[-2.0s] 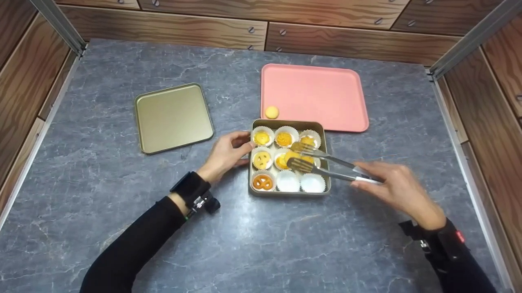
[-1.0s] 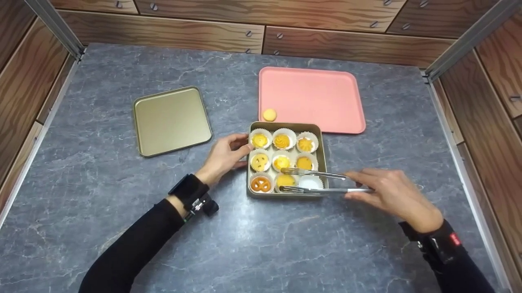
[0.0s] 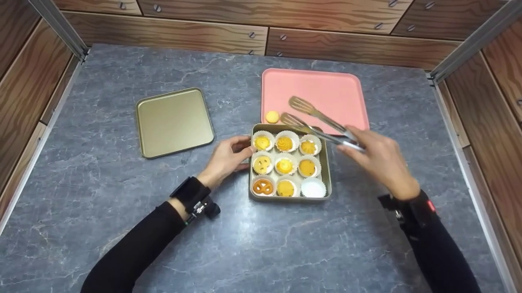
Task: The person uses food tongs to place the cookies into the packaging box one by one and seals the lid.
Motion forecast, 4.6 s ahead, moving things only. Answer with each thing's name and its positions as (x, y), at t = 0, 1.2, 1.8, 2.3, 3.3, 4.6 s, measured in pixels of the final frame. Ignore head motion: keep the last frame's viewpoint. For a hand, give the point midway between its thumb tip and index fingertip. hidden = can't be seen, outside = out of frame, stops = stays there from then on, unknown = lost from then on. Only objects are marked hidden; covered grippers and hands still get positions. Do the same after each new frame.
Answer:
metal food tongs: (334, 132) (325, 114) (337, 115) (337, 119) (349, 126) (368, 166)
round pale yellow cookie: (272, 116) (277, 109) (292, 104) (293, 104) (305, 102) (307, 155)
right hand: (347, 143) (328, 126) (344, 129) (342, 134) (357, 135) (376, 173)

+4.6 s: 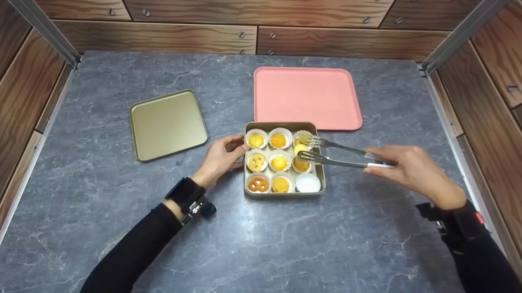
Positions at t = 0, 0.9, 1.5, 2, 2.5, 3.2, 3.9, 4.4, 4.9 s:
metal food tongs: (361, 159) (377, 176) (370, 175) (366, 174) (371, 156) (394, 138) (402, 142) (401, 145) (397, 152)
round pale yellow cookie: (301, 151) (307, 177) (307, 180) (305, 185) stops
right hand: (370, 165) (372, 178) (369, 179) (367, 179) (376, 161) (396, 143) (407, 150) (401, 156) (385, 148)

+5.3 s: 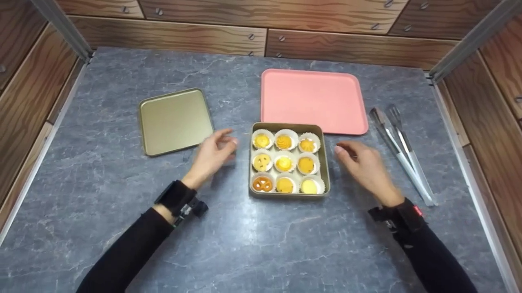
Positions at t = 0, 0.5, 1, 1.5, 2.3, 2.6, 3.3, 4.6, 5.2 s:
square gold tin lid: (177, 122) (177, 122) (172, 125) (173, 114) (247, 86) (285, 115) (291, 151) (290, 157) (290, 157)
left hand: (243, 139) (167, 126) (147, 134) (161, 129) (222, 109) (248, 123) (267, 147) (262, 146) (263, 146)
right hand: (344, 150) (338, 153) (341, 153) (344, 153) (344, 136) (343, 130) (330, 149) (333, 160) (332, 160)

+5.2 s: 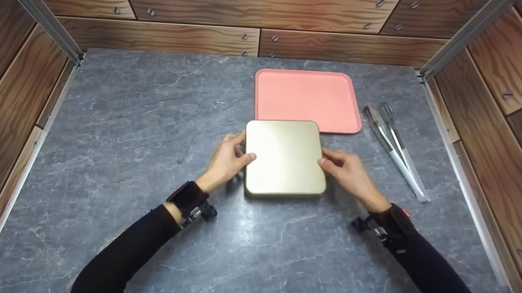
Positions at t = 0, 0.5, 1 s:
left hand: (257, 146) (258, 146) (277, 143)
right hand: (326, 159) (327, 159) (307, 145)

